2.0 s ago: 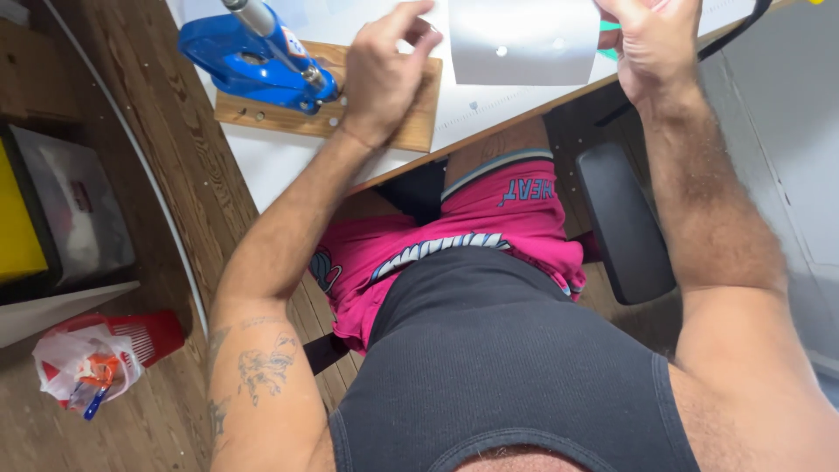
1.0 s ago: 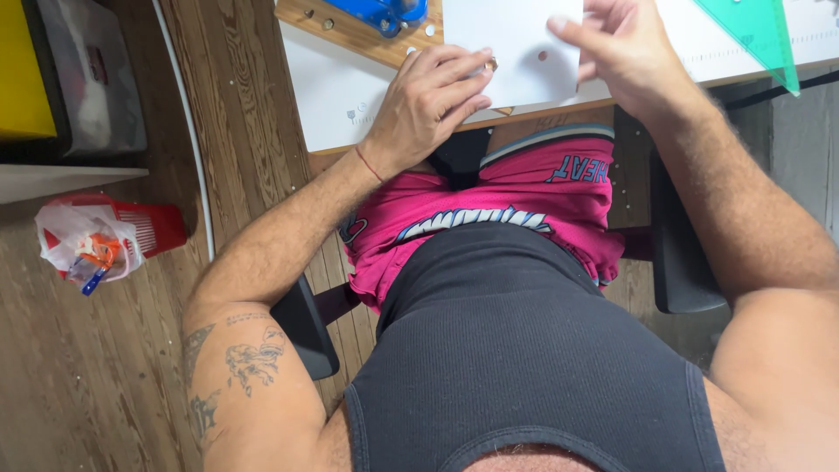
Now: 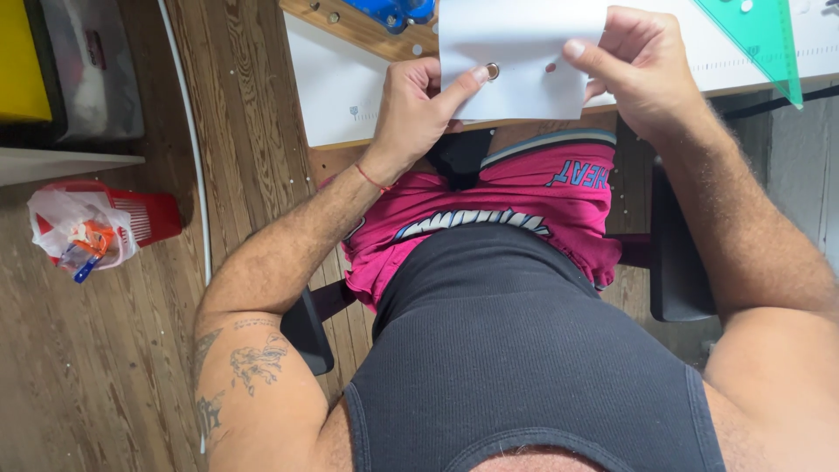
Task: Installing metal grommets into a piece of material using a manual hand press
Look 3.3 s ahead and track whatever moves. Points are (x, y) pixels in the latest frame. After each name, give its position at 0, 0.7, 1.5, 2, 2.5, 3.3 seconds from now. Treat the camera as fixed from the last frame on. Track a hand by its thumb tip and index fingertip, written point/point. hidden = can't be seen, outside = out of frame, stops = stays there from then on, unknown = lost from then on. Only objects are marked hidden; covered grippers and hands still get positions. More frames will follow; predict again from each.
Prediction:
white sheet with two holes: (516, 50) (513, 61) (517, 66) (504, 122) (477, 28) (465, 33)
metal grommet: (492, 71) (495, 83) (479, 93) (466, 101) outside hidden
left hand: (487, 73)/(459, 105) (498, 81)/(479, 73) (493, 87)/(470, 58) (459, 119)/(462, 113) (421, 6)/(427, 3) (394, 37)/outside
right hand: (567, 49)/(571, 51) (558, 68)/(558, 51) (563, 80)/(557, 64) (618, 34)/outside outside outside/(728, 15)

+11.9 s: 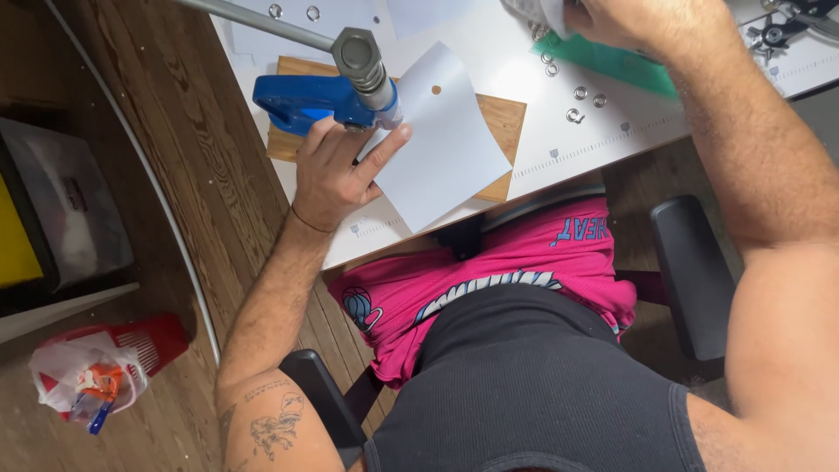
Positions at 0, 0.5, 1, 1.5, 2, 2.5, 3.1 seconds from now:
white sheet with two holes: (435, 138) (435, 140) (438, 139) (438, 136) (430, 155) (418, 167) (421, 172)
clear plastic bag of grommets: hidden (531, 0) (541, 9) (553, 20) stops
thin metal washer: (539, 122) (539, 122) (539, 122) (545, 123) (413, 115) (396, 135) (389, 137)
left hand: (408, 162)/(403, 127) (373, 144)/(404, 129) (381, 146)/(405, 129) (396, 193)/(406, 128) (359, 146)/(406, 132) (364, 155)/(399, 137) (395, 198)/(391, 144)

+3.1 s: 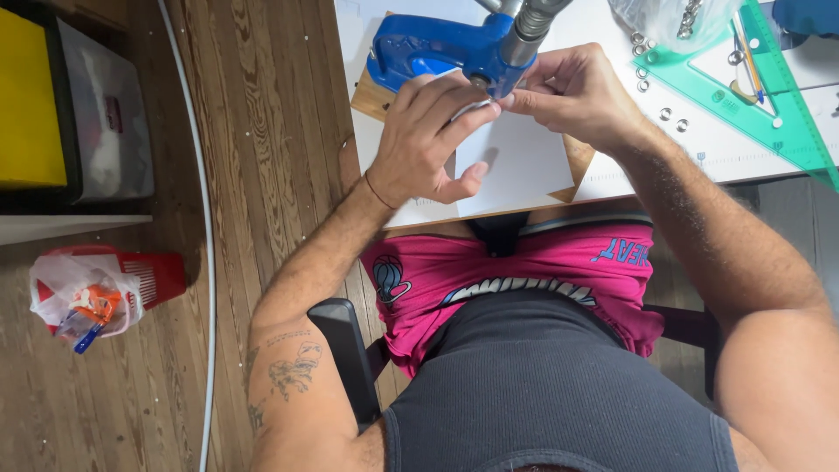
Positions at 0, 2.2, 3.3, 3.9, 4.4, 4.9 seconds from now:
white sheet with two holes: (511, 147) (512, 128) (512, 128) (520, 118) (535, 128) (541, 148)
metal grommet: hidden hidden (512, 101) (520, 96) (526, 108) (518, 134)
left hand: (485, 164)/(494, 111) (455, 1)/(395, 57) (400, 79)/(391, 42) (468, 165)/(488, 157) (499, 190)/(505, 184) (497, 167)/(456, 192)
right hand: (501, 103)/(497, 92) outside (688, 75)/(698, 80) (682, 150)/(688, 143) (668, 149)/(679, 135) (648, 141)/(656, 138)

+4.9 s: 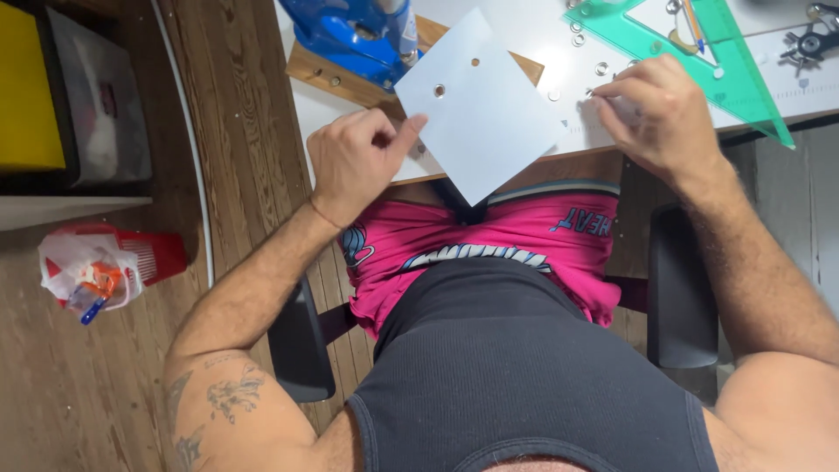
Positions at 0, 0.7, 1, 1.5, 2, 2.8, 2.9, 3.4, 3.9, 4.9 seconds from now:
white sheet with two holes: (477, 108) (439, 157) (452, 165) (455, 168) (450, 159) (451, 146) (455, 146) (445, 149) (438, 138) (409, 117)
metal grommet: (439, 90) (423, 131) (429, 137) (429, 138) (428, 128) (428, 119) (428, 119) (424, 119) (398, 126) (369, 112)
metal grommet: (590, 93) (497, 107) (490, 125) (478, 153) (471, 145) (474, 130) (476, 129) (465, 136) (442, 108) (402, 81)
left hand: (428, 127)/(395, 154) (402, 117)/(398, 117) (419, 126)/(408, 119) (426, 127)/(414, 119) (422, 115)/(410, 112) (424, 113)/(411, 110) (424, 112)/(411, 112) (421, 110)/(413, 110) (390, 122)/(380, 112) (349, 112)/(334, 87)
right hand: (594, 99)/(601, 95) (512, 107)/(508, 104) (493, 147)/(486, 136) (508, 145)/(507, 153) (493, 145)/(480, 131) (494, 122)/(493, 127) (494, 119)/(494, 128) (481, 139)/(476, 137) (460, 104)/(459, 60) (425, 73)/(412, 46)

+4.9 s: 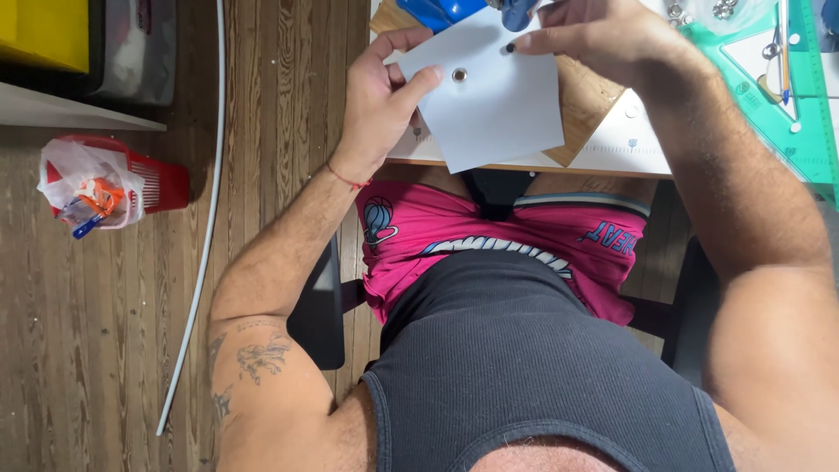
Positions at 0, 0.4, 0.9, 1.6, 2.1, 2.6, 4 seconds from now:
white sheet with two holes: (490, 92) (499, 85) (514, 91) (524, 83) (527, 89) (526, 87) (509, 99)
metal grommet: (460, 75) (463, 65) (465, 61) (471, 57) (471, 56) (472, 55) hidden
thin metal washer: (632, 111) (632, 111) (632, 111) (638, 141) (642, 162) (663, 142) (514, 37)
left hand: (439, 70)/(427, 40) (441, 60)/(433, 29) (493, 52)/(483, 27) (523, 41)/(500, 37) (529, 41)/(501, 38) (530, 41)/(497, 45) (527, 57)/(509, 35)
right hand: (524, 48)/(517, 17) (525, 37)/outside (520, 29)/outside (664, 105)/(662, 89) (631, 173)/(641, 171) (661, 154)/(662, 173) (519, 48)/(530, 16)

